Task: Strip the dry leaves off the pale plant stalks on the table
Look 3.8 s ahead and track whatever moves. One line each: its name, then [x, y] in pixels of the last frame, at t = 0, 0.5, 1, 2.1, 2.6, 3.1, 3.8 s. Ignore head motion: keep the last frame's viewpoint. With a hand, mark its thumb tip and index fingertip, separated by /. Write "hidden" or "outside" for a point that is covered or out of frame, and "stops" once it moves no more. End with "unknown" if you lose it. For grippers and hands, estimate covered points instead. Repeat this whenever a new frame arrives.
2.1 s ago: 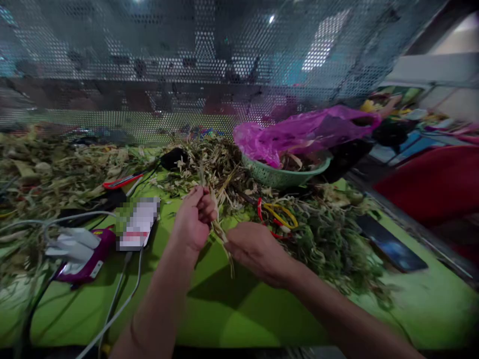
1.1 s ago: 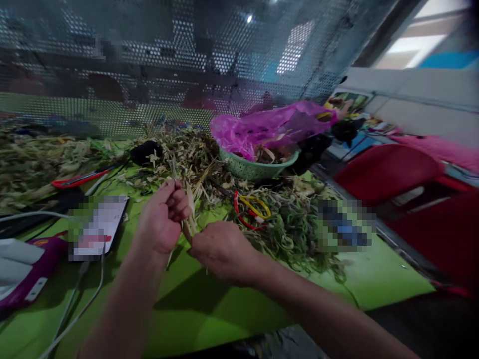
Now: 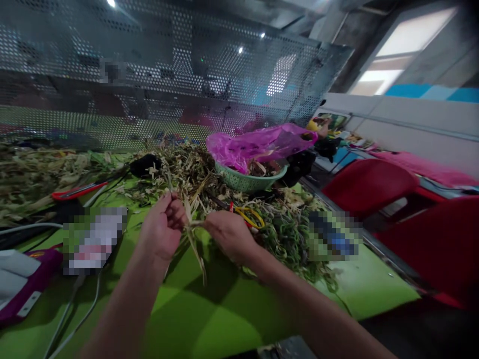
bunch of pale dry plant stalks: [185, 225] [185, 227] [186, 220] [181, 227] [181, 224] [180, 226] [199, 242]
left hand: [180, 193]/[178, 200] [175, 190]/[174, 197] [185, 179]/[185, 186] [176, 187]/[176, 194] [176, 189]/[177, 195] [175, 188]/[176, 195] [211, 200]/[215, 209]
right hand: [200, 229]/[207, 241] [220, 207]/[219, 217] [251, 204]/[243, 198] [222, 234]/[225, 235] [237, 205]/[240, 203] [236, 257]/[235, 257] [229, 219]/[232, 219]

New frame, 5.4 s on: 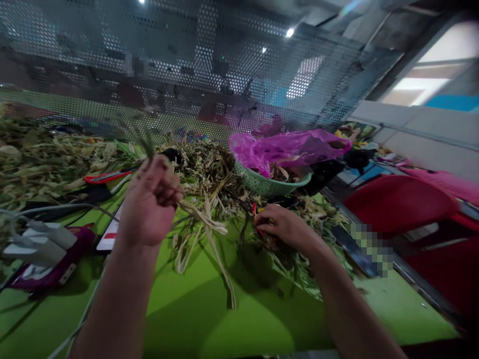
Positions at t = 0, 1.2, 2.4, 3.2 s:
bunch of pale dry plant stalks: [185, 206] [206, 223] [217, 233] [214, 233]
left hand: [168, 160]/[168, 170] [211, 177]/[217, 188] [228, 188]/[230, 193] [224, 190]/[226, 192]
right hand: [260, 225]/[258, 226] [252, 199]/[252, 204] [250, 209]/[247, 210] [252, 208]/[250, 212]

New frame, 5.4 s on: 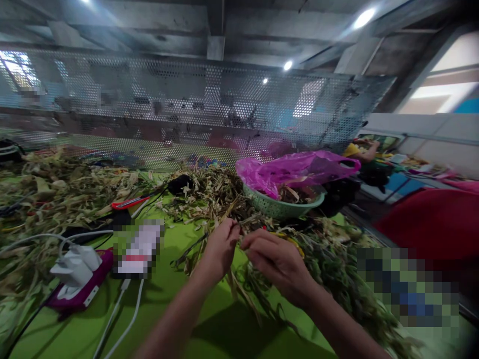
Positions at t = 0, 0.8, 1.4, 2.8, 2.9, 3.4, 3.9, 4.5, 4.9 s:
bunch of pale dry plant stalks: [231, 267] [245, 276] [231, 264] [229, 266] [230, 267] [242, 273] [229, 263] [232, 275] [225, 267]
left hand: [239, 227]/[240, 235] [264, 258]/[266, 268] [243, 225]/[243, 231] [242, 227]/[242, 230] [243, 229]/[244, 232] [256, 256]/[260, 264] [239, 223]/[238, 227] [244, 230]/[243, 231] [229, 219]/[230, 223]
right hand: [250, 252]/[256, 267] [267, 235]/[277, 253] [260, 233]/[269, 251] [248, 248]/[256, 263] [244, 248]/[253, 264] [257, 239]/[262, 250] [255, 239]/[265, 254] [235, 254]/[245, 268] [272, 223]/[269, 219]

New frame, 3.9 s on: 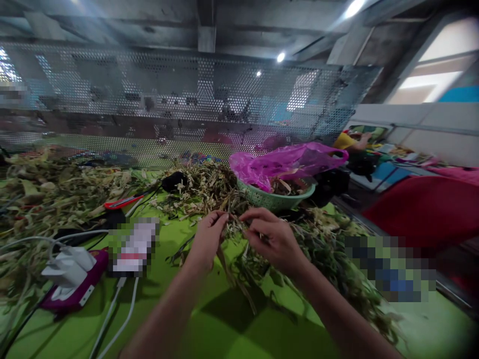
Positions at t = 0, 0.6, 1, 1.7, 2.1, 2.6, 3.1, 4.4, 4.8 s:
bunch of pale dry plant stalks: [222, 255] [225, 266] [219, 259] [234, 253] [241, 254] [239, 247] [229, 246] [238, 256] [241, 256]
left hand: [231, 216]/[231, 220] [236, 223]/[236, 224] [221, 213]/[223, 217] [231, 226]/[237, 224] [240, 223]/[247, 229] [238, 221]/[234, 228] [235, 215]/[236, 224] [245, 225]/[236, 224] [244, 230]/[234, 224]
right hand: [246, 231]/[256, 244] [227, 246]/[237, 259] [262, 214]/[260, 211] [240, 222]/[242, 222] [246, 220]/[247, 217] [246, 224]/[245, 220] [241, 232]/[241, 231] [250, 227]/[248, 228] [247, 228]/[246, 230]

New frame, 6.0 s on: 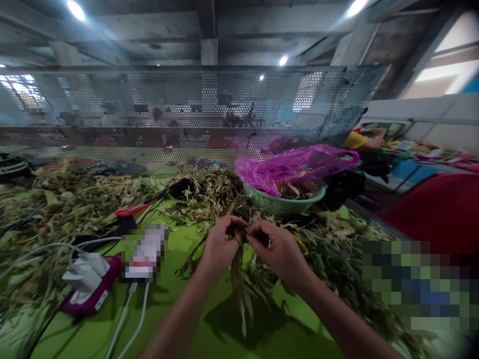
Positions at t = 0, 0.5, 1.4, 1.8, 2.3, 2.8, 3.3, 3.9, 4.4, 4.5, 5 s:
bunch of pale dry plant stalks: [238, 259] [236, 259] [236, 258] [231, 255] [229, 254] [232, 263] [235, 258] [236, 258] [236, 263] [238, 263] [240, 260]
left hand: [240, 235]/[245, 227] [243, 232]/[246, 229] [244, 231]/[245, 228] [235, 221]/[232, 227] [236, 220]/[236, 229] [247, 240]/[247, 238] [242, 233]/[243, 231] [243, 236]/[239, 230] [241, 237]/[244, 231] [241, 236]/[245, 230] [243, 233]/[246, 230]
right hand: [251, 237]/[250, 239] [253, 234]/[248, 230] [254, 229]/[253, 230] [258, 223]/[261, 230] [256, 232]/[256, 237] [253, 225]/[258, 234] [249, 234]/[247, 236] [251, 232]/[247, 229] [253, 235]/[250, 236] stops

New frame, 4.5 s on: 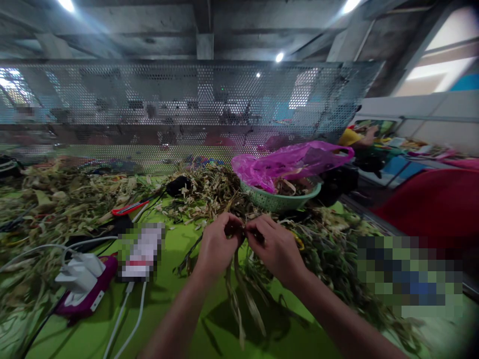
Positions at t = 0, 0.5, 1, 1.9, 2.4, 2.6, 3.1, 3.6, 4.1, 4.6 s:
bunch of pale dry plant stalks: [236, 259] [238, 257] [245, 256] [239, 248] [238, 246] [237, 246] [244, 250] [239, 253] [242, 258] [244, 259]
left hand: [239, 232]/[242, 226] [241, 229]/[243, 227] [243, 232]/[243, 228] [226, 224]/[232, 219] [226, 225]/[233, 227] [224, 223]/[232, 224] [240, 229]/[242, 227] [251, 234]/[245, 235] [251, 238]/[251, 238] [252, 244]/[249, 241]
right hand: [251, 232]/[248, 234] [249, 229]/[248, 231] [249, 229]/[247, 231] [255, 219]/[257, 224] [259, 220]/[257, 216] [257, 219]/[257, 216] [248, 225]/[249, 227] [249, 227]/[246, 228] [255, 221]/[251, 219] [256, 218]/[253, 214]

